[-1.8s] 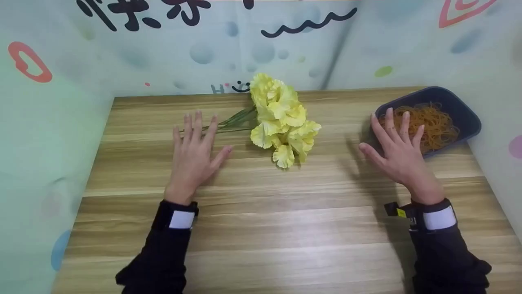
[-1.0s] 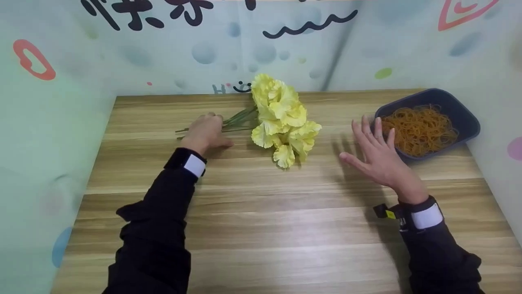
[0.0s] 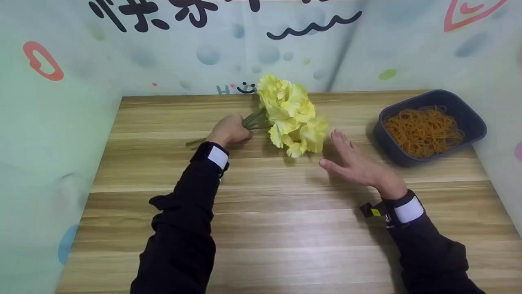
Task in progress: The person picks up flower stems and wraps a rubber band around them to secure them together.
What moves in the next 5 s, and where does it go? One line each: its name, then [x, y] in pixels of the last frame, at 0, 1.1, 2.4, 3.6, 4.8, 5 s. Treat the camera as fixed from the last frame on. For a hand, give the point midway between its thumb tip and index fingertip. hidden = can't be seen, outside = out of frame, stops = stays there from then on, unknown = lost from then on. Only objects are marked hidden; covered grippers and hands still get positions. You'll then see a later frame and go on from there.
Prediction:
bunch of yellow flowers: [276, 118] [264, 91] [243, 97] [224, 123] [228, 124] [230, 126]
left hand: [243, 127] [268, 120] [280, 116] [243, 119] [247, 121] [248, 122]
right hand: [326, 140] [309, 152] [295, 148] [313, 161] [317, 167] [318, 167]

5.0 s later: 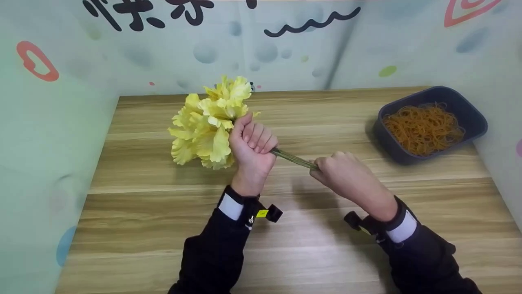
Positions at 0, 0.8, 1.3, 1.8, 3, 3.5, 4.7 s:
bunch of yellow flowers: [228, 125] [220, 126] [218, 126] [218, 126] [211, 125] stops
orange rubber band: hidden hidden hidden hidden [404, 119] [373, 139] [342, 164]
left hand: [246, 121] [240, 120] [238, 120] [238, 120] [232, 118] stops
right hand: [317, 166] [398, 110] [392, 122] [396, 122] [403, 104] [369, 121] [331, 139]

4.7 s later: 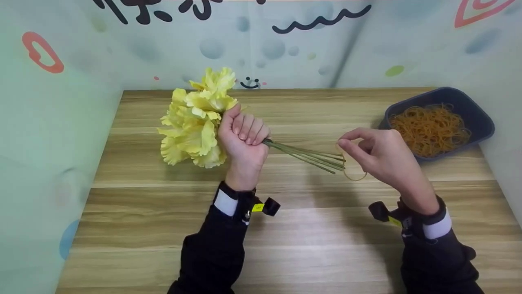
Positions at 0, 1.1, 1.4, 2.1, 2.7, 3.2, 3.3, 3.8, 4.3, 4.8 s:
bunch of yellow flowers: [215, 120] [217, 121] [218, 121] [226, 123] [245, 127] [256, 132] [253, 131] [230, 122] [231, 122] [245, 126]
orange rubber band: [349, 164] [348, 164] [347, 164] [334, 169] [316, 161] [319, 161] [320, 160] [336, 165] [327, 174] [315, 171]
left hand: [236, 113] [238, 114] [239, 114] [248, 117] [266, 123] [277, 128] [274, 127] [252, 117] [253, 118] [267, 123]
right hand: [338, 138] [336, 138] [335, 137] [320, 141] [309, 145] [317, 137] [320, 135] [339, 158] [322, 162] [312, 163]

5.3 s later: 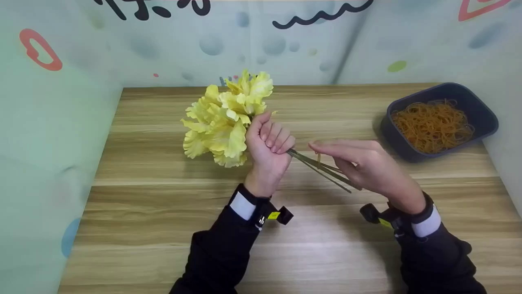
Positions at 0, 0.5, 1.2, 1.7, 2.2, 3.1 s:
bunch of yellow flowers: [243, 123] [244, 123] [250, 123] [229, 121] [213, 123] [233, 117]
orange rubber band: [318, 161] [313, 160] [305, 161] [300, 163] [289, 163] [313, 158]
left hand: [265, 119] [267, 120] [271, 122] [250, 118] [234, 116] [254, 116]
right hand: [319, 145] [313, 155] [306, 151] [298, 165] [286, 175] [322, 148]

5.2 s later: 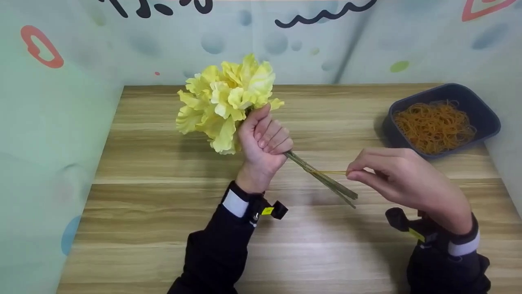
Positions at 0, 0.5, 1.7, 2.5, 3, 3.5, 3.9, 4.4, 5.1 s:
bunch of yellow flowers: [241, 114] [245, 115] [222, 115] [208, 118] [210, 117] [211, 116] [223, 111] [230, 113] [216, 119]
orange rubber band: [324, 172] [316, 168] [293, 166] [288, 161] [293, 162] [297, 163] [311, 161] [309, 165] [295, 160]
left hand: [259, 117] [264, 121] [240, 114] [226, 113] [228, 113] [234, 113] [247, 112] [253, 115] [235, 116]
right hand: [346, 170] [326, 141] [285, 180] [289, 185] [297, 190] [308, 183] [331, 150] [314, 145] [283, 174]

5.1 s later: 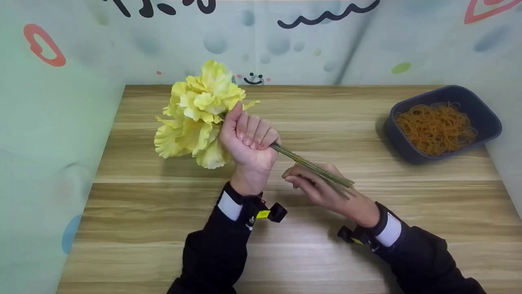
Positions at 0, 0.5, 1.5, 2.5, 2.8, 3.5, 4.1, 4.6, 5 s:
bunch of yellow flowers: [219, 118] [212, 120] [222, 114] [222, 113] [239, 115] [218, 117] [198, 119] [188, 120] [187, 119]
orange rubber band: [297, 161] [292, 160] [309, 161] [311, 165] [317, 174] [298, 164] [284, 158] [279, 150] [283, 149]
left hand: [238, 116] [230, 114] [247, 115] [245, 111] [260, 118] [238, 115] [216, 112] [205, 112] [208, 111]
right hand: [285, 174] [286, 184] [323, 152] [327, 158] [319, 152] [290, 175] [281, 178] [291, 180] [307, 173]

